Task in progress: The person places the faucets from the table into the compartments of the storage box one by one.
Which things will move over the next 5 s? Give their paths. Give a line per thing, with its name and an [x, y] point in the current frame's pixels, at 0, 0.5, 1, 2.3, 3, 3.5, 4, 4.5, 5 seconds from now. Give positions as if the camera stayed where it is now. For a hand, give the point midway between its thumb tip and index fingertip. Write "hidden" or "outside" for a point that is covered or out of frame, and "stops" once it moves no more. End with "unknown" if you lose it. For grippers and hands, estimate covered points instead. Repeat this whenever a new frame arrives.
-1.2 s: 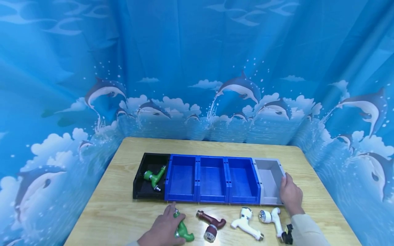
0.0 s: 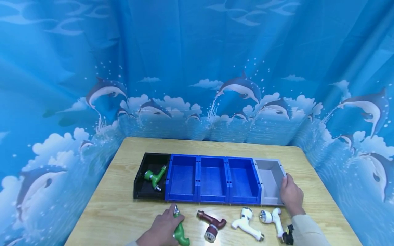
green faucet: [179, 231] [182, 233] [183, 233] [185, 220] [182, 212] [180, 212] [178, 208] [178, 204] [177, 199]
left hand: [180, 233] [185, 238] [189, 237] [188, 222] [184, 213] [183, 212] [182, 208] [181, 204] [180, 199]

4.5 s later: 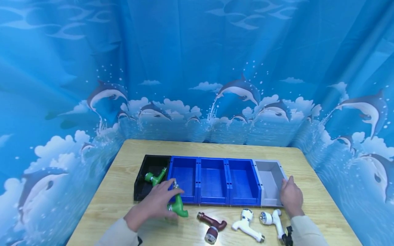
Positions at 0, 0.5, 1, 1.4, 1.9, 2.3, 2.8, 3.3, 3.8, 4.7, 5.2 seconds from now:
green faucet: [178, 205] [177, 201] [177, 200] [177, 197] [177, 194] [176, 191] [177, 190] [178, 188] [181, 187] [183, 184] [183, 184]
left hand: [181, 205] [180, 201] [180, 199] [180, 196] [179, 194] [179, 191] [179, 190] [180, 188] [183, 187] [185, 182] [185, 182]

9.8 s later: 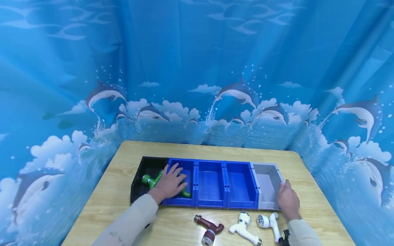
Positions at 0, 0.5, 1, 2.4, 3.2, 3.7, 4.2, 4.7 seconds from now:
left hand: [186, 181] [192, 176] [199, 181] [204, 194] [205, 201] [206, 207] [206, 216] [209, 225]

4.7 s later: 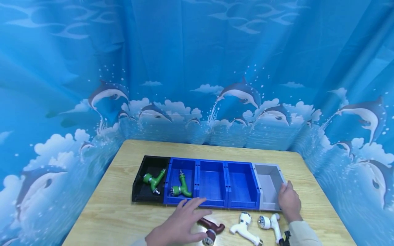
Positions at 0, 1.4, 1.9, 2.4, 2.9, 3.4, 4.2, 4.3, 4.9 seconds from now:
left hand: [210, 225] [215, 232] unknown

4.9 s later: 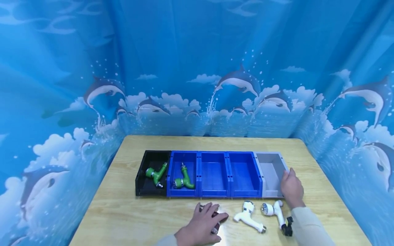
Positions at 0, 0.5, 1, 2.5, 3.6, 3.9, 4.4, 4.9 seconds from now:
dark red faucet: [217, 221] [217, 220] [218, 220] [218, 222] [219, 216] [217, 203] [215, 196] [213, 186]
left hand: [225, 228] [225, 228] [225, 227] [222, 228] [226, 221] [225, 208] [223, 201] [220, 191]

